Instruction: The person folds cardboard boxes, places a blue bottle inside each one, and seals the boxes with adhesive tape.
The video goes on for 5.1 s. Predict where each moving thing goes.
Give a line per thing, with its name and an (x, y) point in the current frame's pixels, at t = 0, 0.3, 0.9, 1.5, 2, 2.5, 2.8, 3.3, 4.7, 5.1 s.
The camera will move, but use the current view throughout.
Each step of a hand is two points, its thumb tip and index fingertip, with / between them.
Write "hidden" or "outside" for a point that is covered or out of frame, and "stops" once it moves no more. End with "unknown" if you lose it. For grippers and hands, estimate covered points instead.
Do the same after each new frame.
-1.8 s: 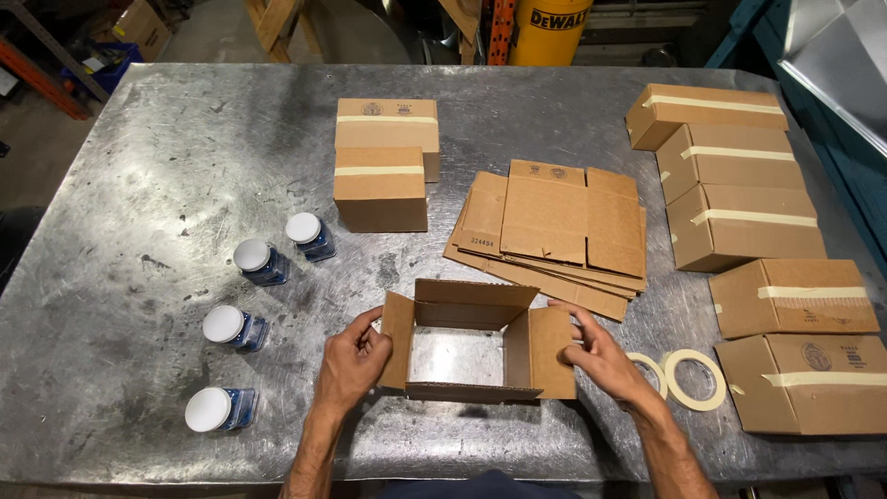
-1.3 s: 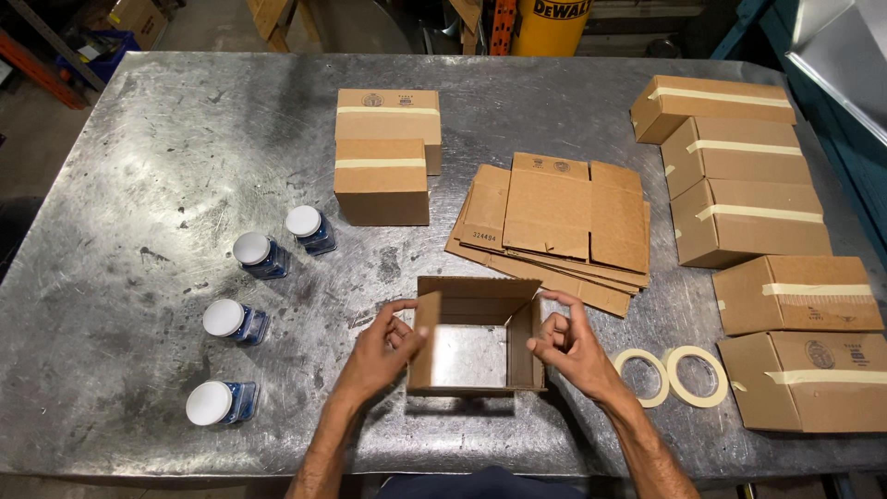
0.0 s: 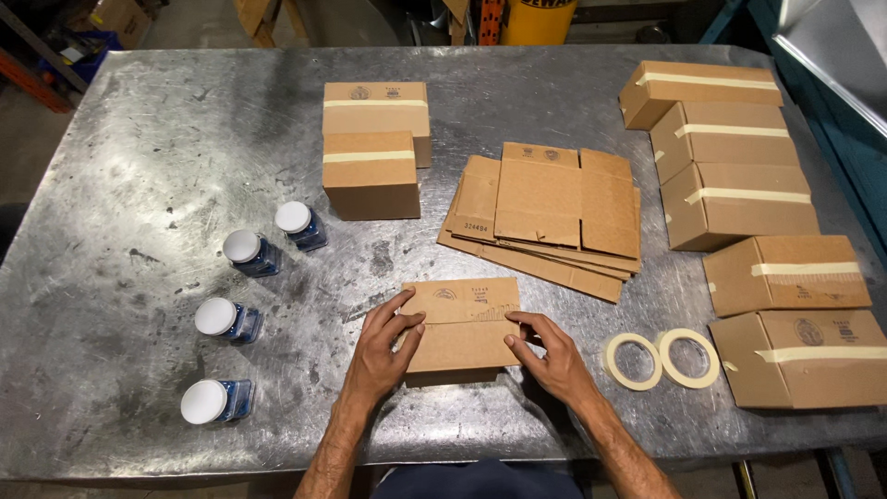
small cardboard box: (460, 328) (464, 329) (463, 331) (462, 333) (461, 335) (449, 334) (460, 332) (474, 348) (491, 351) (490, 350)
masking tape roll: (632, 362) (632, 362) (643, 297) (501, 265) (475, 275) (476, 294) (521, 259) (544, 264) (543, 302) (535, 297)
left hand: (421, 329)/(424, 319) (437, 334)/(429, 320) (437, 336)/(429, 322) (438, 336)/(430, 320) (437, 336)/(430, 318) (409, 281)/(408, 274) (406, 296)/(404, 284) (419, 354)/(404, 300) (444, 317)/(438, 301) (481, 381)/(472, 340)
right hand: (510, 341)/(510, 319) (591, 348)/(590, 318) (656, 314)/(651, 309) (528, 277)/(518, 257) (475, 307)/(489, 283) (486, 310)/(489, 296) (524, 279)/(527, 273) (545, 287)/(546, 279) (550, 323)/(555, 307) (543, 316)/(548, 307)

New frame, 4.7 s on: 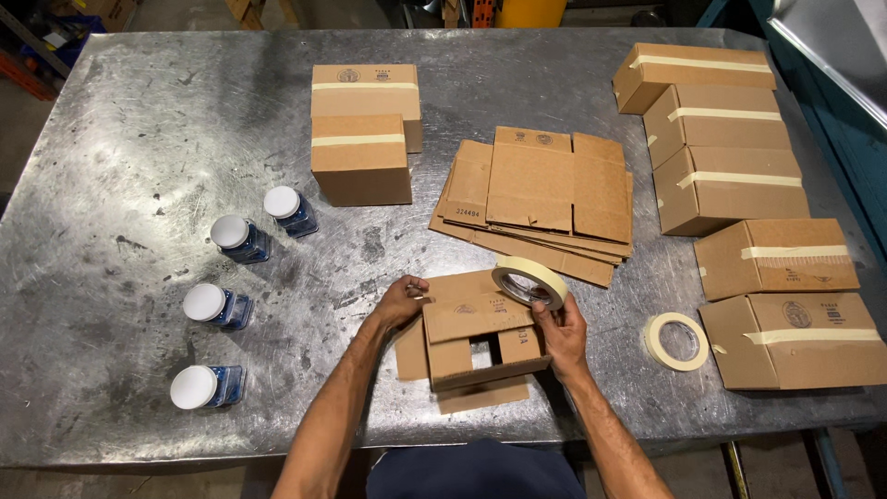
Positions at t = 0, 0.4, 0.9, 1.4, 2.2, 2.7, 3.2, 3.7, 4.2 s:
masking tape roll: (529, 283) (521, 278) (495, 285) (496, 281) (493, 309) (484, 320) stops
left hand: (433, 301)/(427, 285) (467, 362)/(458, 321) (454, 334)/(442, 313) (455, 340)/(453, 331) (479, 324)/(478, 323) (442, 319)/(446, 319) (440, 321)/(441, 321) (411, 326)/(411, 326) (416, 330)/(417, 331)
right hand: (536, 304)/(542, 288) (529, 298)/(534, 289) (513, 300)/(515, 285) (516, 298)/(516, 281) (501, 328)/(505, 304) (496, 327)/(495, 313) (496, 342)/(501, 307) (505, 330)/(499, 315) (509, 330)/(499, 315)

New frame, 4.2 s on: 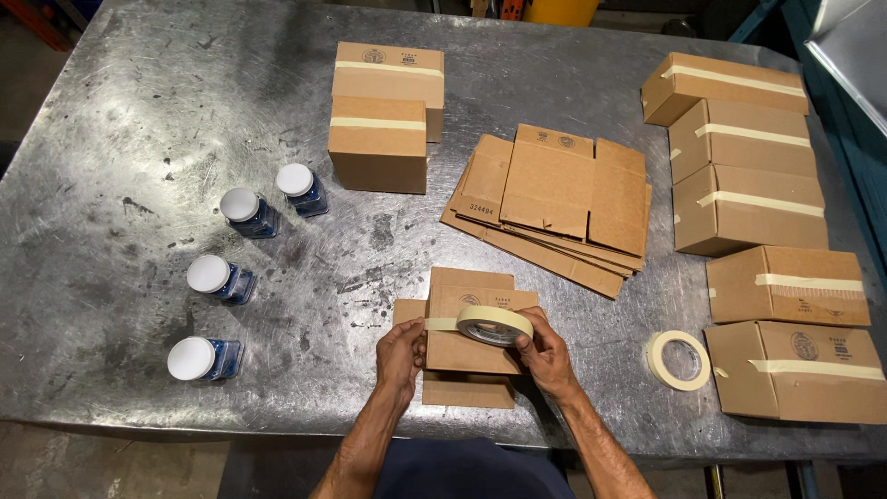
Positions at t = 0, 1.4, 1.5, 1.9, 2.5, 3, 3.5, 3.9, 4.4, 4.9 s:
small cardboard box: (471, 333) (485, 333) (486, 333) (492, 333) (492, 329) (488, 329) stops
masking tape roll: (495, 326) (586, 337) (582, 338) (581, 337) (589, 337) (584, 333) (639, 338) (629, 344) stops
left hand: (423, 324)/(423, 325) (444, 318)/(427, 329) (445, 318)/(428, 328) (483, 346)/(477, 325) (547, 330)/(541, 320) (554, 327)/(549, 327) (560, 341)/(555, 284) (544, 336)/(560, 283) (451, 284)/(437, 277) (428, 306)/(432, 336)
right hand: (519, 334)/(509, 318) (569, 338)/(563, 328) (566, 337)/(561, 327) (566, 336)/(561, 325) (573, 333)/(565, 322) (562, 323)/(560, 324) (612, 347)/(626, 320) (594, 363)/(605, 337) (560, 323)/(555, 320) (548, 308)/(535, 333)

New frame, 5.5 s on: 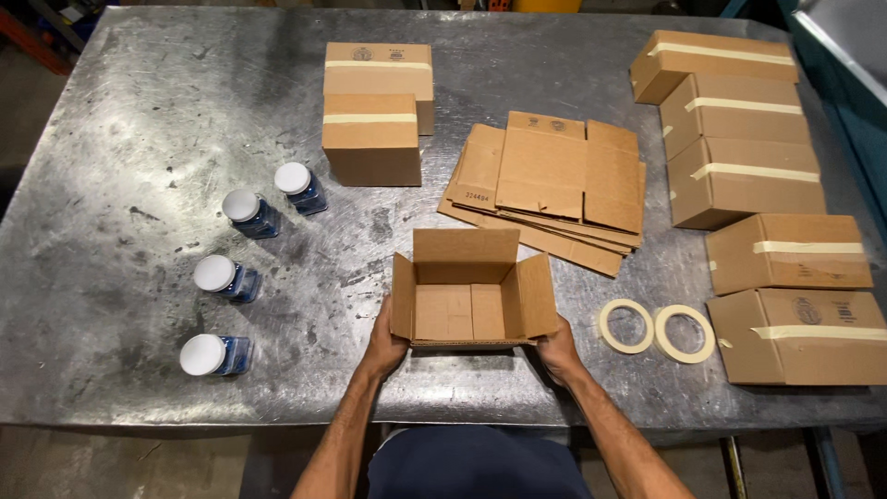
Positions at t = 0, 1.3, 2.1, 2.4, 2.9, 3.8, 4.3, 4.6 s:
small cardboard box: (468, 295) (462, 310) (463, 314) (464, 313) (470, 311) (471, 308) (462, 314) (462, 311)
blue bottle with white lid: (215, 355) (215, 355) (222, 356) (308, 259) (468, 308) (458, 311) (458, 311) hidden
left hand: (414, 338)/(415, 295) (439, 363)/(434, 338) (226, 366)/(204, 332) (310, 282)/(275, 241) (479, 326)/(461, 294) (414, 298)/(394, 247) (403, 307)/(422, 296) (431, 313)/(425, 295)
right hand: (526, 332)/(526, 313) (511, 275)/(497, 266) (512, 269)/(498, 262) (514, 271)/(499, 264) (517, 272)/(500, 265) (536, 322)/(546, 290) (514, 355)/(515, 320) (506, 328)/(527, 309)

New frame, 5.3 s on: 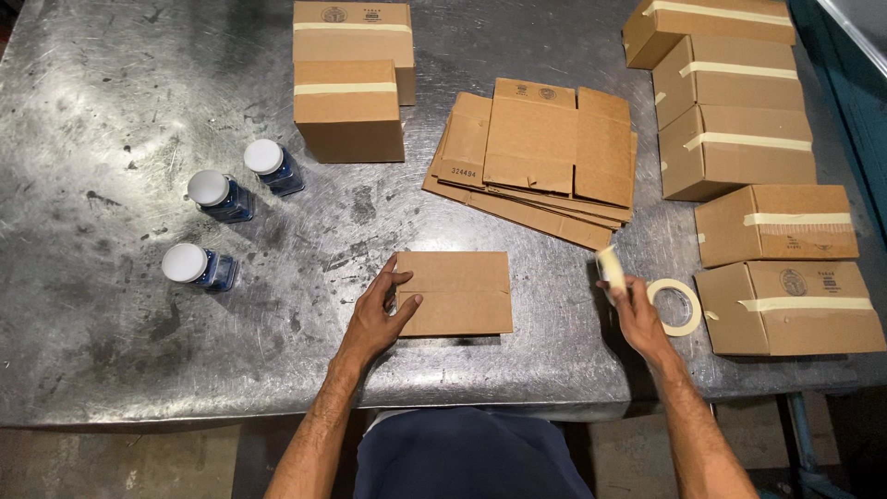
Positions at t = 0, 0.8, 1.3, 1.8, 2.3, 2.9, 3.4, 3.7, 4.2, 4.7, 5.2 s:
masking tape roll: (611, 273) (476, 253) (463, 261) (473, 266) (457, 280) (472, 289) (467, 289) (499, 287) (561, 288) stops
left hand: (419, 299)/(411, 278) (415, 293)/(407, 278) (427, 251)/(426, 253) (428, 259)/(432, 263) (377, 272)/(382, 268) (389, 293)/(393, 294) (397, 277)/(384, 290) (412, 285)/(396, 295) (413, 286)/(396, 295) (493, 296)/(491, 285) (524, 284)/(518, 285)
right hand: (610, 286)/(611, 281) (491, 263)/(495, 246) (479, 274)/(482, 255) (474, 295)/(487, 260) (473, 294)/(474, 282) (488, 305)/(487, 291) (481, 303)/(482, 287) (505, 296)/(500, 275) (545, 287)/(541, 284) stops

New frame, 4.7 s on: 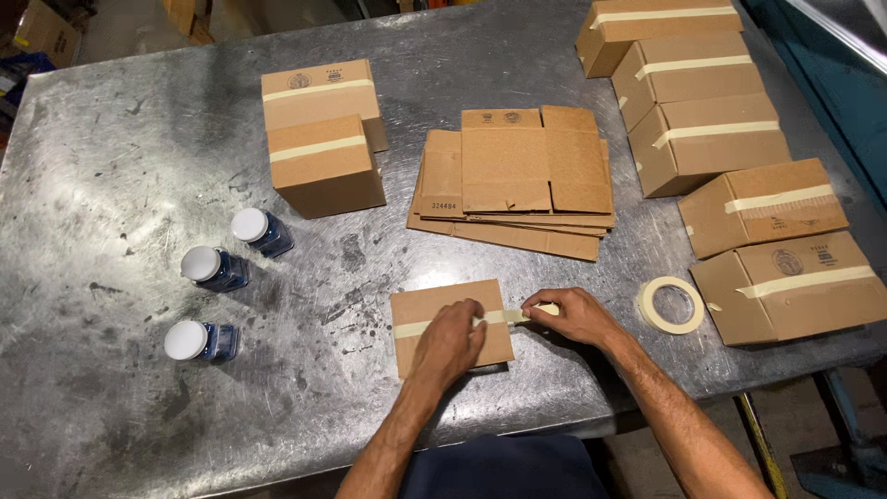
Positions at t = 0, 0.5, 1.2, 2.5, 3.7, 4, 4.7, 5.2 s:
small cardboard box: (450, 328) (453, 329) (455, 328) (444, 331) (443, 334) (453, 253) (424, 62) (411, 62)
masking tape roll: (545, 313) (547, 316) (604, 309) (617, 325) (617, 325) (617, 325) hidden hidden
left hand: (484, 327)/(481, 317) (513, 310)/(509, 311) (517, 319)/(506, 278) (407, 346)/(390, 326) (410, 357)/(395, 324) (437, 282)/(391, 251) (406, 80)/(377, 76) (427, 108)/(409, 93)
right hand: (527, 314)/(525, 311) (530, 311)/(527, 310) (573, 301)/(577, 267) (497, 336)/(501, 313) (484, 342)/(495, 324) (489, 269)/(513, 249) (461, 77)/(470, 78) (492, 79)/(500, 72)

